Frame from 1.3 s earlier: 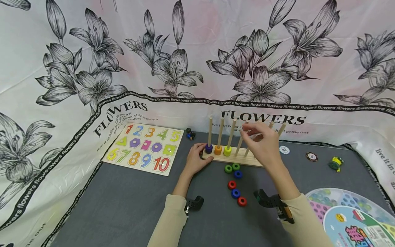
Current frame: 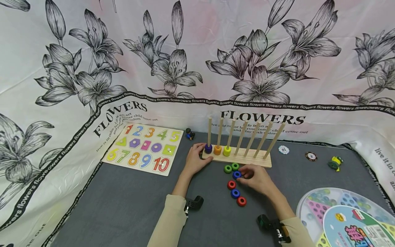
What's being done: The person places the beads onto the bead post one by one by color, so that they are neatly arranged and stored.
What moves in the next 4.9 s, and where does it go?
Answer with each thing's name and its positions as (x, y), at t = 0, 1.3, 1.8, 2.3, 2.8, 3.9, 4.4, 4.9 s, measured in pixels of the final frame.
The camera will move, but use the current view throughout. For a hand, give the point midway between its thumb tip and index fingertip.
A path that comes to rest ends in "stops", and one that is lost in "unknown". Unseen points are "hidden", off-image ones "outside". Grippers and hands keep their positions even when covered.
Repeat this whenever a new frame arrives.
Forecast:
blue bead: (237, 175) (244, 168) (246, 152) (248, 136) (250, 120) (236, 154) stops
right hand: (241, 175) (245, 167) (248, 151) (251, 136) (252, 121) (252, 119) (257, 140) (250, 165)

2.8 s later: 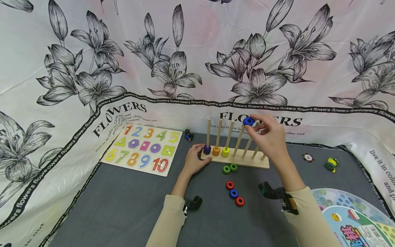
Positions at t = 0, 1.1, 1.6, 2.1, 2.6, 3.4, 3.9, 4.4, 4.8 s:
blue bead: (249, 121) (234, 154) stops
blue bead: (234, 194) (234, 194) (234, 194) (234, 194) (234, 194) (234, 194) (236, 186) (241, 166) (246, 147)
right hand: (251, 122) (250, 120) (256, 141) (248, 165) (241, 182) (237, 194) (238, 185) (244, 165) (249, 147)

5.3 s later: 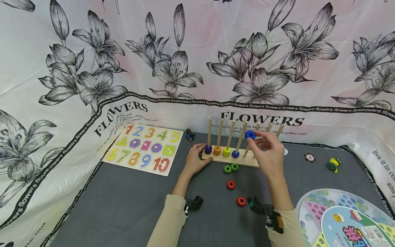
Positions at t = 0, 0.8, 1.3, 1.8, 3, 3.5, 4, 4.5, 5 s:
blue bead: (250, 136) (251, 120) (236, 151) stops
red bead: (241, 202) (241, 202) (241, 202) (241, 202) (242, 201) (241, 197) (248, 179) (252, 164) (254, 154)
right hand: (253, 136) (253, 120) (251, 121) (252, 133) (243, 198) (242, 197) (248, 177) (254, 163) (256, 154)

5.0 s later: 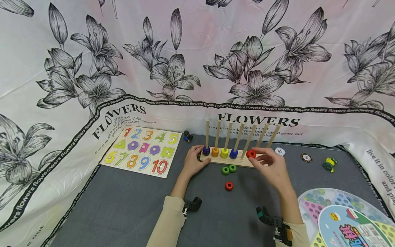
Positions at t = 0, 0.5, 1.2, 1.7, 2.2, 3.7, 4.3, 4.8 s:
red bead: (251, 154) (254, 143) (260, 122) (257, 122) (243, 156) stops
red bead: (229, 186) (229, 186) (229, 186) (229, 186) (229, 186) (229, 185) (230, 183) (243, 164)
right hand: (253, 154) (256, 143) (263, 122) (260, 122) (259, 123) (231, 184) (232, 184) (244, 165)

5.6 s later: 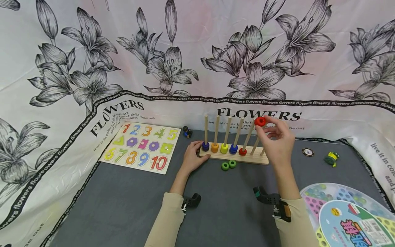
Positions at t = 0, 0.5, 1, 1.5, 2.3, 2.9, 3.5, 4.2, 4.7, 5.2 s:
red bead: (260, 121) (257, 118) (244, 149) stops
green bead: (233, 164) (233, 164) (233, 164) (233, 164) (233, 164) (233, 167) (241, 160) (260, 140) (272, 122) (269, 117)
right hand: (263, 122) (259, 118) (259, 118) (262, 129) (238, 164) (235, 170) (244, 158) (262, 139) (275, 122) (272, 117)

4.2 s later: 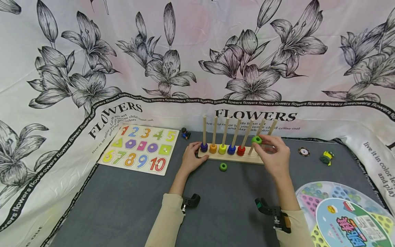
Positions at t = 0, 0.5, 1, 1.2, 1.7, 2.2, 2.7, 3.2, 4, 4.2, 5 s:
green bead: (257, 140) (269, 123) (266, 118) (266, 117) (250, 152) stops
green bead: (223, 167) (223, 167) (223, 167) (223, 167) (223, 167) (223, 167) (223, 167) (223, 167) (223, 167) (224, 166) (244, 146)
right hand: (259, 139) (272, 122) (268, 117) (268, 117) (268, 120) (248, 144) (231, 161) (225, 167) (226, 167) (228, 166) (247, 147)

